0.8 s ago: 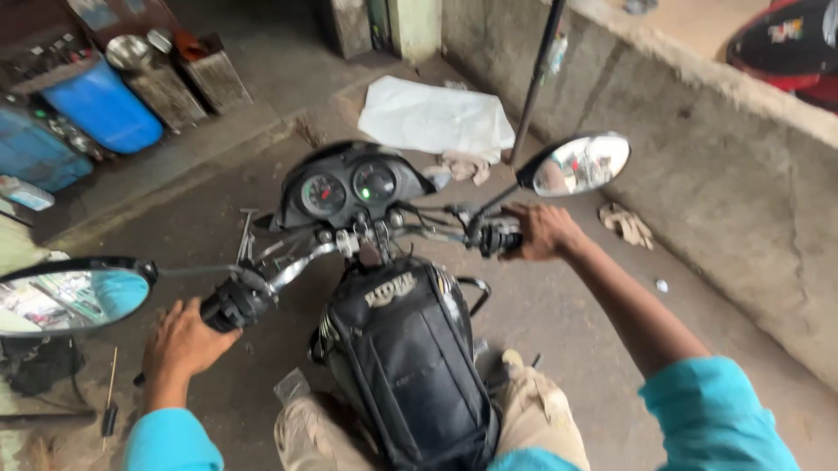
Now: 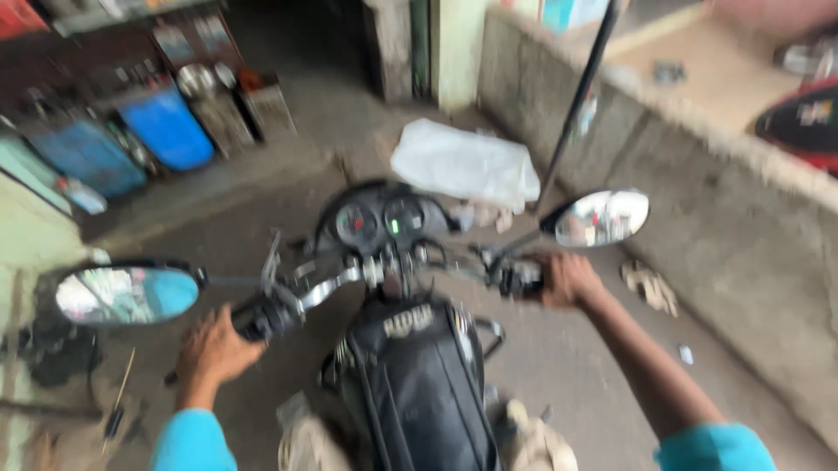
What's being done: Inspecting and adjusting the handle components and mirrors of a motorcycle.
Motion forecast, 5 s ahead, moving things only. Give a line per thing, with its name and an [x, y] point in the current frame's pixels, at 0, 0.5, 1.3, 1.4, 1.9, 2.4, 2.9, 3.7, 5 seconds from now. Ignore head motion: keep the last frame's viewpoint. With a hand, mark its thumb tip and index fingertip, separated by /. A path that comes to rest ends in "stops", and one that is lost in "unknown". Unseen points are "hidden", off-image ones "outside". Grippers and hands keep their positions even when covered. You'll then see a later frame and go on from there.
right hand: [518, 303]/[522, 255] [521, 292]/[520, 245] [519, 299]/[525, 252] [520, 299]/[525, 252] [519, 299]/[524, 251] [517, 302]/[523, 254] [518, 300]/[525, 255] [521, 296]/[522, 283] [421, 279]/[416, 265]

